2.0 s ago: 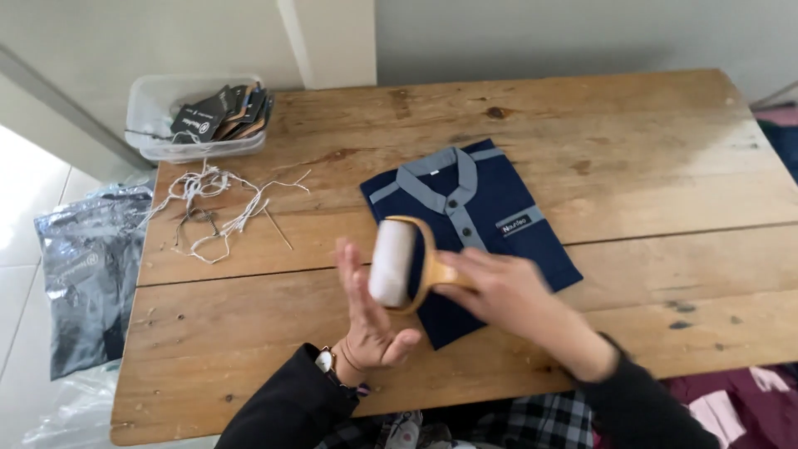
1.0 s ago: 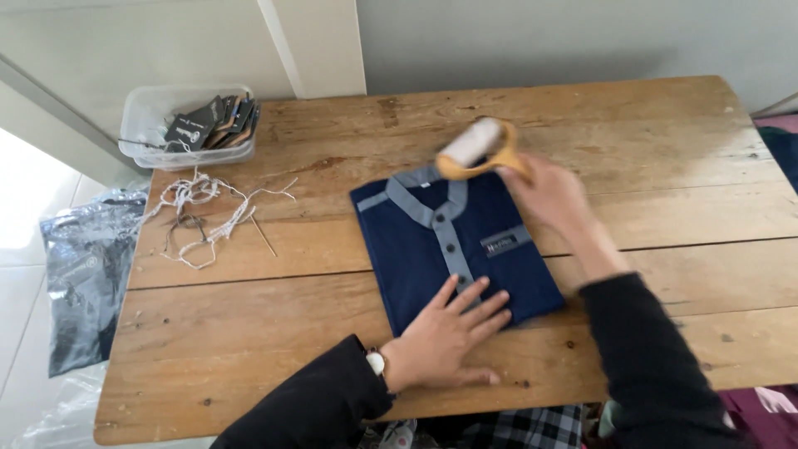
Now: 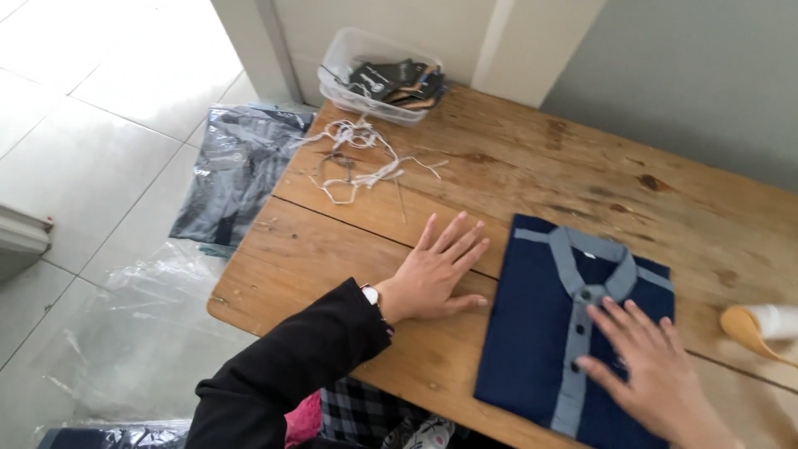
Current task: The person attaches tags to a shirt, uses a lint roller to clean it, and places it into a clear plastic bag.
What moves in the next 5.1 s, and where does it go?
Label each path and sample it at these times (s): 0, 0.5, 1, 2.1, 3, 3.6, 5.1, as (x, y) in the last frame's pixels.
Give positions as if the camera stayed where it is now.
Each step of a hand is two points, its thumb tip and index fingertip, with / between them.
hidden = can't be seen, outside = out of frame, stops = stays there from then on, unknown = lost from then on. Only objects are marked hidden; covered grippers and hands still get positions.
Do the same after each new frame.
white tag string: (397, 166) (397, 166) (397, 166) (390, 166) (546, 265) (554, 251) (552, 234)
white tag string: (373, 178) (373, 178) (373, 178) (373, 178) (477, 238) (474, 238) (394, 182)
left hand: (489, 306)/(491, 243) (489, 342)/(509, 296) (485, 340)/(493, 302) (488, 343)/(508, 295) (451, 239)/(479, 198) (498, 263)/(500, 251) (529, 211)/(510, 169)
right hand: (583, 362)/(590, 305) (413, 180)/(411, 168) (390, 153)/(399, 152) (413, 151)/(415, 152) (566, 253)/(564, 248) (587, 238)/(586, 232) (566, 245)/(569, 235)

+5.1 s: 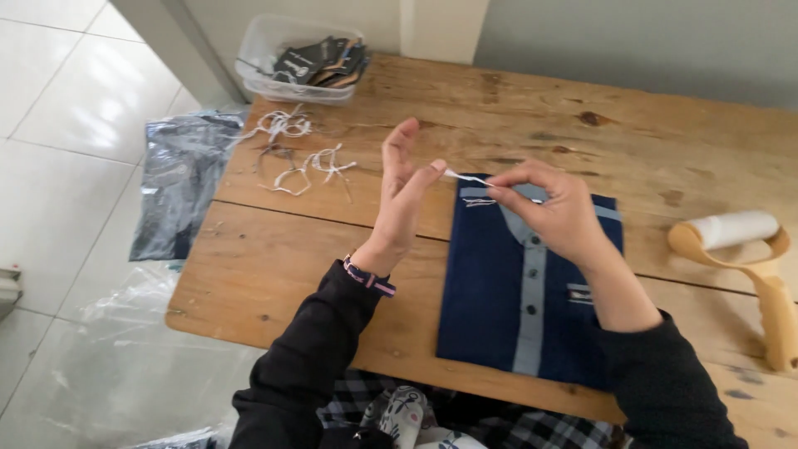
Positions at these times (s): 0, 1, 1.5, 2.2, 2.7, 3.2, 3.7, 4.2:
white tag string: (473, 182) (543, 208) (547, 202) (541, 203) (551, 221) stops
left hand: (444, 163)/(421, 125) (541, 196)/(539, 195) (543, 188)/(541, 192) (538, 196)/(540, 193) (525, 202)/(538, 174) (534, 208)/(555, 175) (534, 205)/(552, 170) (540, 203)/(547, 181)
right hand: (487, 191)/(490, 180) (549, 200)/(557, 180) (541, 197)/(549, 182) (549, 199)/(549, 193) (554, 204)/(555, 199) (558, 200)/(559, 195) (559, 197)/(559, 192) (554, 205)/(556, 200)

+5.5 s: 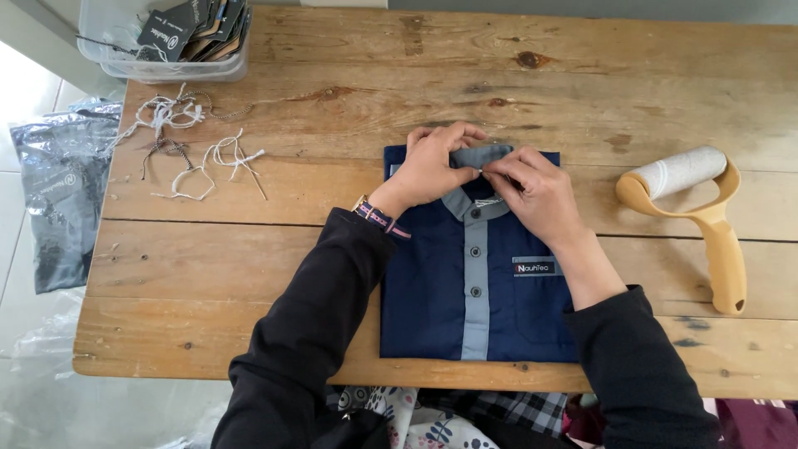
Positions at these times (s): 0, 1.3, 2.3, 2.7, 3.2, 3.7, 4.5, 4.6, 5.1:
white tag string: (491, 193) (517, 191) (501, 185) (500, 186) (503, 185) (506, 185) (499, 184) stops
thin wooden pick: (257, 181) (253, 189) (494, 138) (501, 166) (508, 168) (510, 167) (495, 173) stops
left hand: (480, 176)/(487, 141) (485, 171)/(485, 148) (476, 170)/(483, 141) (477, 168)/(485, 141) (479, 167)/(486, 140) (481, 168)/(488, 137) (475, 176)/(491, 133) (471, 177)/(488, 131) (473, 163)/(474, 165)
right hand: (488, 167)/(487, 171) (246, 178)/(263, 166) (504, 145)/(497, 139) (521, 173)/(514, 167) (528, 175)/(520, 169) (526, 175)/(519, 169) (508, 176)/(503, 175) (508, 175)/(502, 175) (515, 176)/(511, 173)

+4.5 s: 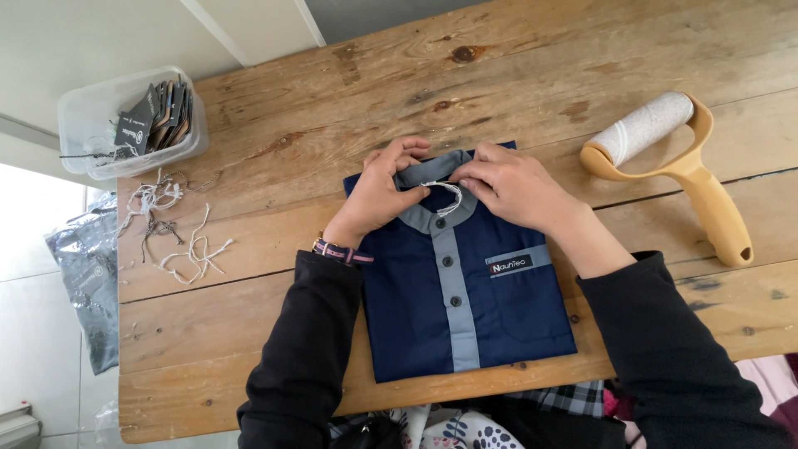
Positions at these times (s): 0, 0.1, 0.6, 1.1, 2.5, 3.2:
white tag string: (453, 192) (452, 192) (449, 189) (440, 185) (433, 179) (432, 174)
thin wooden pick: (446, 182) (446, 182) (450, 178) (457, 149) stops
left hand: (429, 189)/(431, 146) (425, 191)/(426, 144) (423, 177)/(424, 180) (414, 177)/(410, 178) (417, 187)/(421, 175) (407, 170)/(411, 169)

